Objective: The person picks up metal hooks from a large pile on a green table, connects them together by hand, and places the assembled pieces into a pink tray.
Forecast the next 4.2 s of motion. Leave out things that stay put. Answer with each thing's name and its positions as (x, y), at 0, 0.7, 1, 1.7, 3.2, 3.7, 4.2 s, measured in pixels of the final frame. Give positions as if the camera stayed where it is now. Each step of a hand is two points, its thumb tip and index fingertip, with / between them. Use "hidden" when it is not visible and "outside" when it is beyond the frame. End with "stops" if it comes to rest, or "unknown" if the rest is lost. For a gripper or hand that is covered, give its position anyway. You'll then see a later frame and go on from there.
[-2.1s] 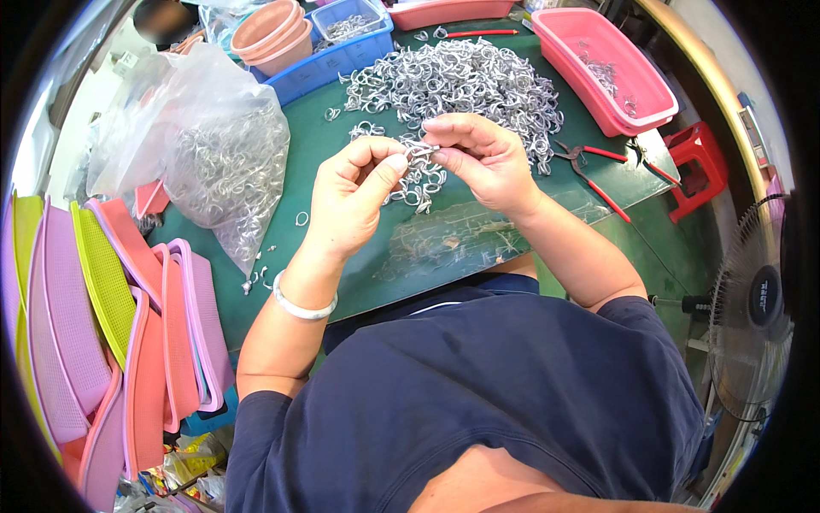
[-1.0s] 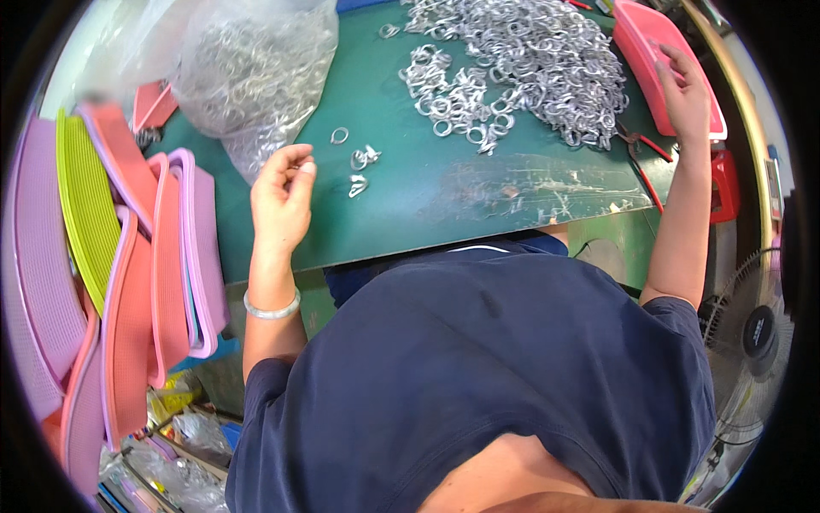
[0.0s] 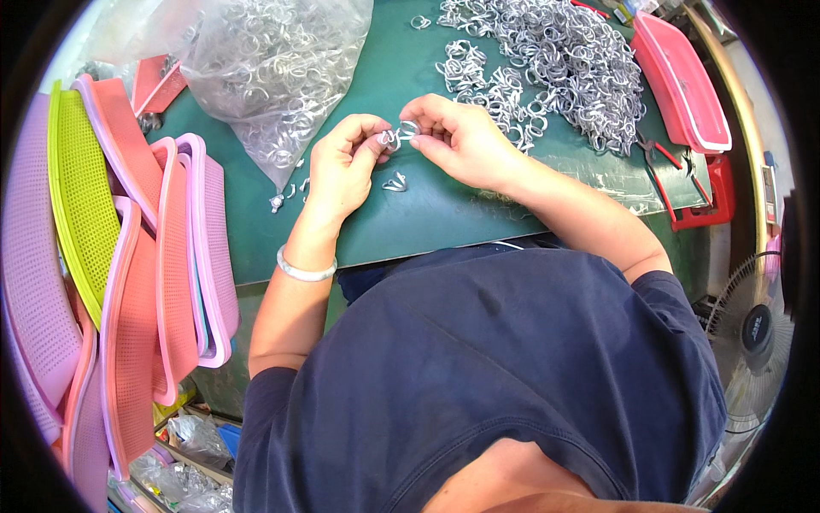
linked silver ring hooks: (398, 135) (411, 127) (415, 126) (411, 141) (388, 159) (409, 155) (232, 29)
small pair of silver ring hooks: (396, 183) (396, 183) (396, 183) (396, 183) (432, 144) (415, 159) hidden
left hand: (385, 139)/(388, 131) (392, 139)/(393, 122) (396, 140)/(397, 127) (384, 140)/(390, 133) (390, 166)/(394, 149) (372, 124)/(413, 127) outside
right hand: (418, 141)/(409, 121) (431, 134)/(434, 124) (434, 134)/(437, 122) (431, 150)/(428, 129) (444, 140)/(431, 132) (444, 156)/(425, 141) (478, 135)/(465, 92)

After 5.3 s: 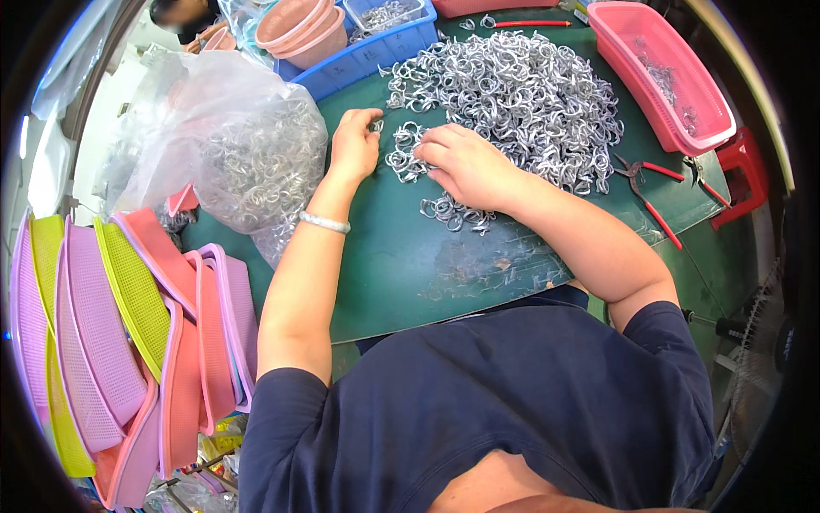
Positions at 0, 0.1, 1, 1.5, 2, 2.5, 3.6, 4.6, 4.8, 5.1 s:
tangled clump of silver ring hooks: (375, 126) (373, 134) (403, 134) stops
linked silver ring hooks: hidden hidden (401, 169) (405, 172) (387, 193) (371, 207) (383, 219) (387, 260) (367, 258) (366, 246)
left hand: (375, 135)/(378, 113) (373, 145)/(373, 120) (366, 180)/(366, 161) (406, 184)/(398, 174) (388, 199)/(385, 188) (373, 217)/(369, 194) (383, 226)/(375, 192) (359, 208)/(388, 205) (354, 213)/(373, 219) (394, 235)/(387, 223)
right hand: (432, 175)/(419, 158) (429, 174)/(412, 152) (444, 171)/(441, 164) (439, 178)/(440, 167) (422, 187)/(400, 163) (400, 207)/(388, 188) (417, 192)/(397, 176) (386, 240)/(366, 228) (378, 198)/(358, 185) (416, 134)/(401, 128)

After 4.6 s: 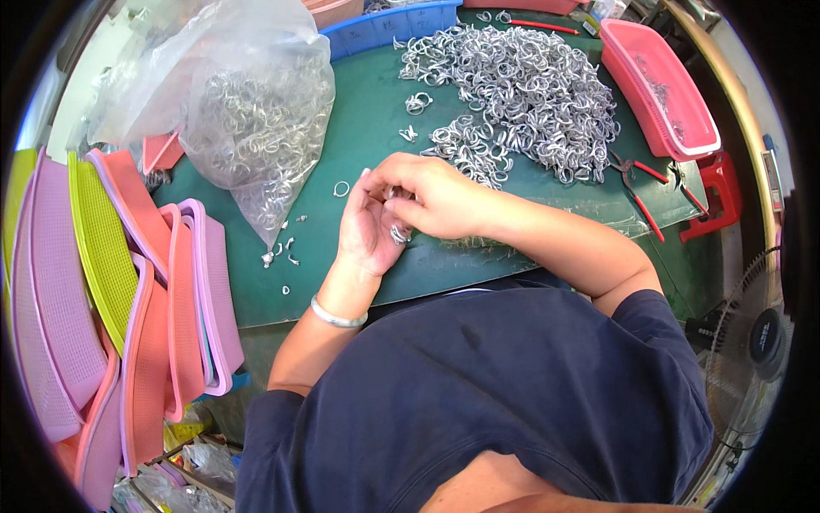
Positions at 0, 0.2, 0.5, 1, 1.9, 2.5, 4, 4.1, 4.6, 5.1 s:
tangled clump of silver ring hooks: (418, 103) (418, 103) (411, 105) (404, 121) (399, 173) (407, 170) (393, 175) (390, 172) (392, 174) (365, 190)
linked silver ring hooks: (398, 218) (377, 215) (371, 205) (370, 219) (368, 249) stops
left hand: (364, 167)/(394, 168) (357, 173)/(377, 180) (394, 201)/(387, 189) (395, 213)/(395, 200) (386, 176)/(387, 167) (367, 181)/(377, 166) (371, 178)/(379, 172) (368, 178)/(379, 175) (355, 172)/(388, 176) (322, 175)/(364, 183)
right hand: (394, 200)/(375, 185) (389, 157)/(369, 142) (423, 107)/(407, 99) (412, 121)/(400, 112) (408, 174)/(398, 162) (415, 171)/(402, 159) (416, 176)/(398, 128) (412, 173)/(396, 126) (410, 170)/(396, 147) (395, 179)/(374, 163)

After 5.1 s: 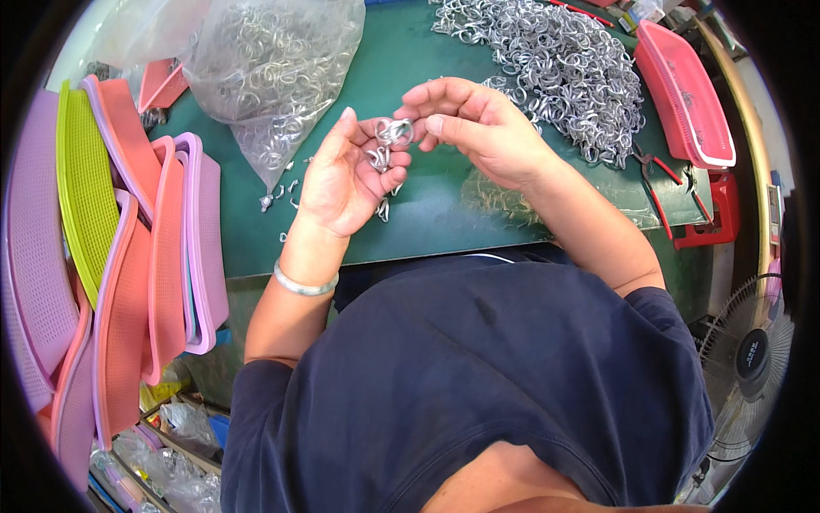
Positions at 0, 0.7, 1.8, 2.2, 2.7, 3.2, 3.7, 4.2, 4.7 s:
clear plastic bag of metal rings: (272, 62) (272, 62) (272, 62) (272, 62) (272, 62) (272, 62) (272, 62) (259, 8) (261, 8)
tangled clump of silver ring hooks: (393, 132) hidden (363, 172) (382, 159) (398, 149) (386, 144) (314, 91) hidden hidden
left hand: (345, 111)/(391, 125) (390, 196)/(373, 173) (361, 148)/(378, 129) (376, 127)/(398, 112) (405, 101)/(416, 96) (389, 101)/(398, 91) (299, 43)/(322, 41) unknown
right hand: (431, 123)/(407, 104) (426, 164)/(397, 144) (425, 108)/(410, 109) (463, 80)/(444, 81) (448, 96)/(441, 82) (433, 113)/(421, 73) (473, 154)/(464, 140) (474, 163)/(462, 150) (473, 157)/(462, 146)

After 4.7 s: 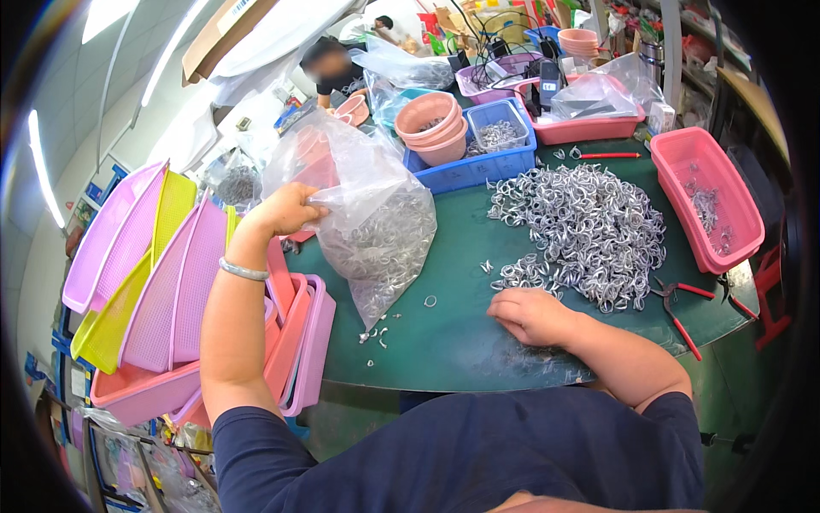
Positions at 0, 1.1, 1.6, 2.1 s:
clear plastic bag of metal rings: (365, 208) (362, 234) stops
left hand: (321, 216)/(321, 210) (470, 363)/(465, 341) (466, 318)/(466, 298) (506, 285)/(515, 265)

